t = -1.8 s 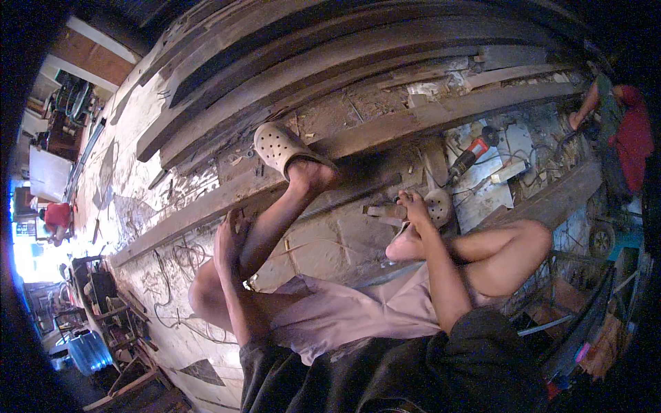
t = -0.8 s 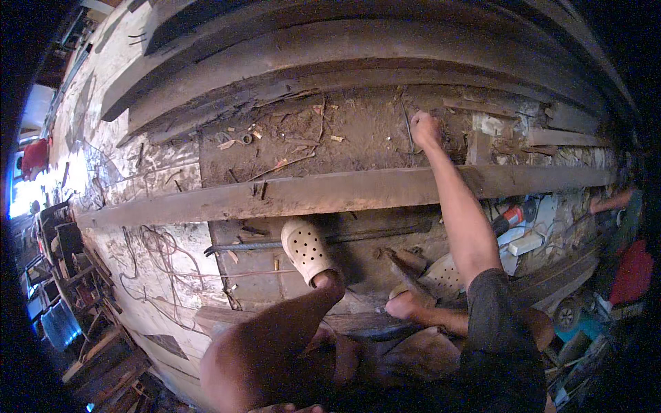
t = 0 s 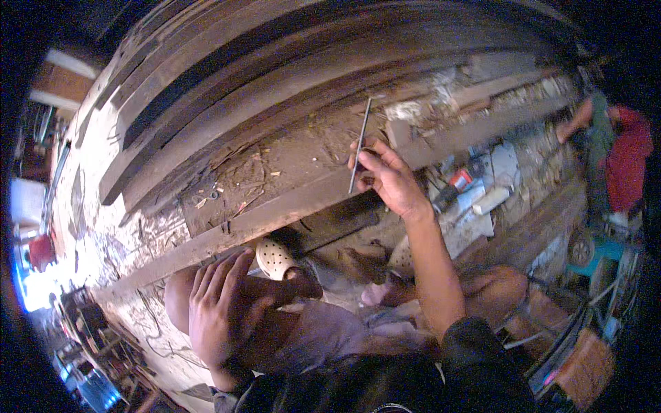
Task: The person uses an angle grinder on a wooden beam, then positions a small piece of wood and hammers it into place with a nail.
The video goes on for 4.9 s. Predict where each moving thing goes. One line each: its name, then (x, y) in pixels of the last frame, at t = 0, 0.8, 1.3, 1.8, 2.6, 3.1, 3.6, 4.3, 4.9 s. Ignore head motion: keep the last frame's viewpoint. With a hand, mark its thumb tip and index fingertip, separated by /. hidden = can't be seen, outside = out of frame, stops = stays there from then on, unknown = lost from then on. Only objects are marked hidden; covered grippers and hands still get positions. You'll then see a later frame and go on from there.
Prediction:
thin metal punch rod: (360, 146) (378, 280) (403, 165) (402, 151) (396, 150) (400, 150) (397, 173) (422, 189) (431, 191)
wooden-handled hammer: (370, 264) (370, 264) (370, 264) (370, 264) (351, 265) (459, 196) (443, 162) (490, 208) (486, 208)
left hand: (272, 299)/(243, 250) (361, 242)/(359, 228) (386, 148)/(381, 143) (392, 144)/(388, 144) (390, 148)/(384, 146) (402, 156)/(406, 139) (389, 168)/(395, 159) (413, 195)/(419, 186) (415, 194)/(414, 189)
right hand: (364, 155)/(356, 152) (407, 275)/(409, 264) (373, 280)/(377, 265) (374, 263)/(366, 267) (340, 267)/(343, 262) (449, 201)/(460, 198) (434, 161)/(447, 159) (492, 205)/(483, 211) (489, 203)/(479, 209)

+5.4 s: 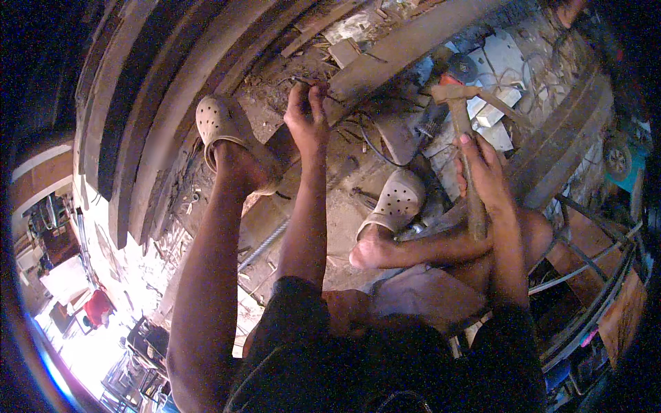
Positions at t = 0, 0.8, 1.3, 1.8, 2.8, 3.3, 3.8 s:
thin metal punch rod: (318, 91) (327, 89) (324, 85) (329, 91) (320, 92) (322, 91) (335, 75)
wooden-handled hammer: (466, 145) (404, 75) (276, 26) (345, 28) (344, 70) (299, 34) (353, 52)
left hand: (315, 87)/(315, 87) (333, 88)/(330, 81) (326, 95)/(327, 80) (334, 96)/(332, 83) (326, 92)/(321, 83) (331, 99)/(327, 85) (338, 96)/(337, 76)
right hand: (465, 135)/(459, 150) (392, 91)/(421, 68) (242, 43)/(297, 4) (326, 42)/(361, 30) (338, 84)/(369, 64) (274, 52)/(311, 3) (334, 85)/(363, 52)

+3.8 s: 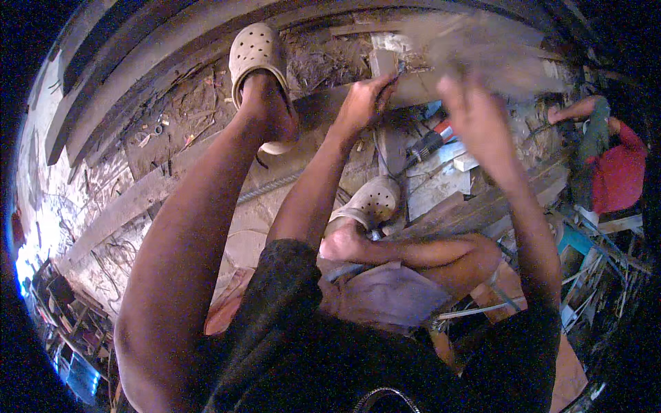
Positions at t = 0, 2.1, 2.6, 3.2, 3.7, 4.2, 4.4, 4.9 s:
thin metal punch rod: (393, 76) (382, 84) (382, 84) (389, 82) (381, 84) (384, 81) stops
wooden-handled hammer: (467, 83) (494, 171) (469, 64) (440, 78) (476, 46) (479, 49) (426, 113) (440, 82)
left hand: (385, 94)/(394, 78) (388, 80)/(386, 78) (390, 85)/(386, 83) (395, 87)/(390, 86) (387, 87)/(382, 86) (386, 85)/(384, 80) (387, 83)/(388, 78) (395, 84)/(391, 80)
right hand: (440, 93)/(457, 82) (490, 172)/(486, 181) (454, 59)/(469, 48) (436, 87)/(455, 75) (460, 51)/(472, 45) (464, 32)/(475, 41) (422, 112)/(440, 107) (434, 85)/(450, 81)

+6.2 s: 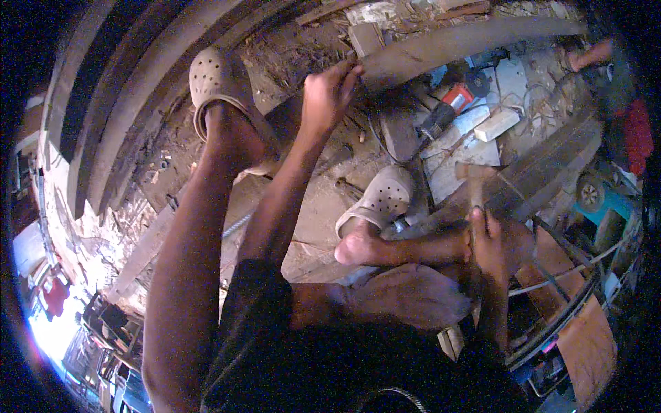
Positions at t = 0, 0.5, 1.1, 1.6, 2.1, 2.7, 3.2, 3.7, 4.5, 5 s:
thin metal punch rod: (354, 70) (355, 71) (350, 56) (355, 77) (354, 72) (369, 83) (372, 67) (360, 52) (369, 76) (355, 71)
wooden-handled hammer: (477, 212) (439, 201) (433, 201) (428, 203) (416, 197) (418, 194) (418, 194) (419, 194) (415, 201) (423, 201)
left hand: (360, 68)/(352, 70) (351, 51)/(344, 60) (354, 48)/(350, 54) (350, 68)/(342, 73) (347, 58)/(345, 68) (375, 67)/(363, 69) (374, 51)/(369, 66) (353, 35)/(347, 41) (369, 62)/(366, 65) (355, 54)/(348, 57)
right hand: (475, 214)/(469, 223) (436, 209)/(436, 206) (433, 200)/(436, 190) (423, 203)/(427, 198) (414, 197)/(417, 198) (414, 197)/(423, 190) (414, 200)/(420, 195) (411, 195)/(413, 199) (408, 200)/(411, 200) (414, 199)/(417, 189)

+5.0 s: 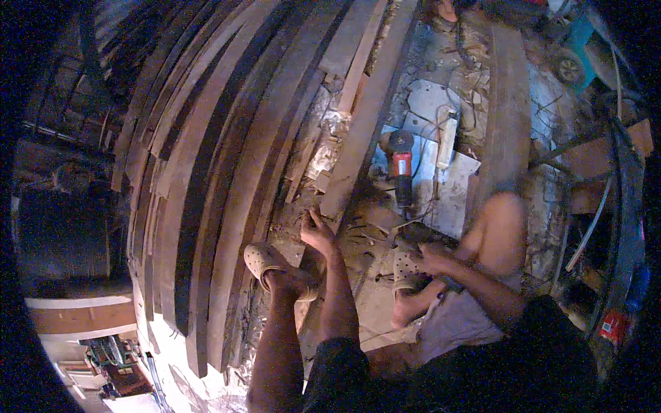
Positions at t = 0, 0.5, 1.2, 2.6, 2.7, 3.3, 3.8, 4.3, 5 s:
thin metal punch rod: (320, 216) (315, 215) (313, 217) (279, 220) (263, 229) (357, 273) (384, 281) (300, 229) (318, 220)
wooden-handled hammer: (420, 251) (420, 251) (416, 251) (420, 251) (421, 251) (422, 256) (403, 254) (418, 249) (413, 252)
left hand: (311, 209)/(313, 211) (307, 212)/(309, 212) (306, 213)/(305, 214) (258, 226)/(261, 223) (240, 234)/(242, 231) (354, 276)/(360, 274) (388, 281)/(386, 273) (303, 227)/(297, 226) (315, 212)/(314, 213)
right hand: (404, 256)/(416, 246) (409, 256)/(423, 247) (410, 255)/(425, 249) (411, 255)/(423, 244) (412, 256)/(425, 247) (419, 261)/(436, 253) (398, 256)/(413, 248) (416, 257)/(429, 248) (408, 260)/(417, 247)

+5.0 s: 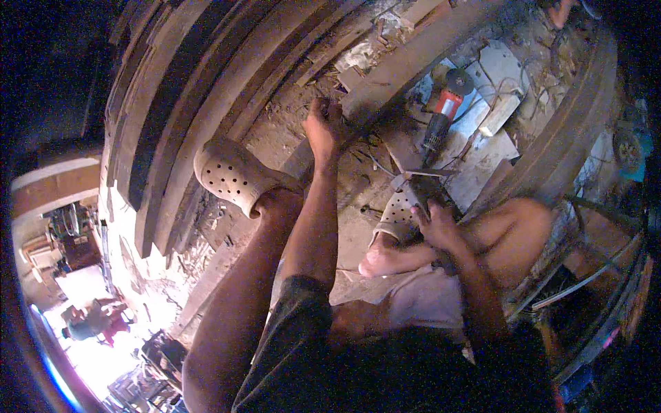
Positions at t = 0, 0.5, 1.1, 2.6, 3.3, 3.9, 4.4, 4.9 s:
thin metal punch rod: (333, 116) (345, 101) (341, 101) (306, 90) (342, 112) (338, 111) (342, 102) (353, 105)
wooden-handled hammer: (421, 203) (381, 65) (322, 16) (460, 115) (482, 170) (392, 103) (333, 69) (343, 55)
left hand: (334, 105)/(332, 106) (346, 117)/(347, 101) (342, 115)/(343, 103) (281, 84)/(290, 85) (333, 102)/(336, 103) (342, 108)/(341, 108) (344, 106)/(344, 103) (361, 119)/(357, 108)
right hand: (413, 210)/(426, 199) (365, 76)/(397, 74) (293, 33)/(323, 20) (455, 115)/(469, 130) (477, 171)/(484, 184) (386, 115)/(407, 110) (321, 81)/(341, 47) (331, 77)/(356, 59)

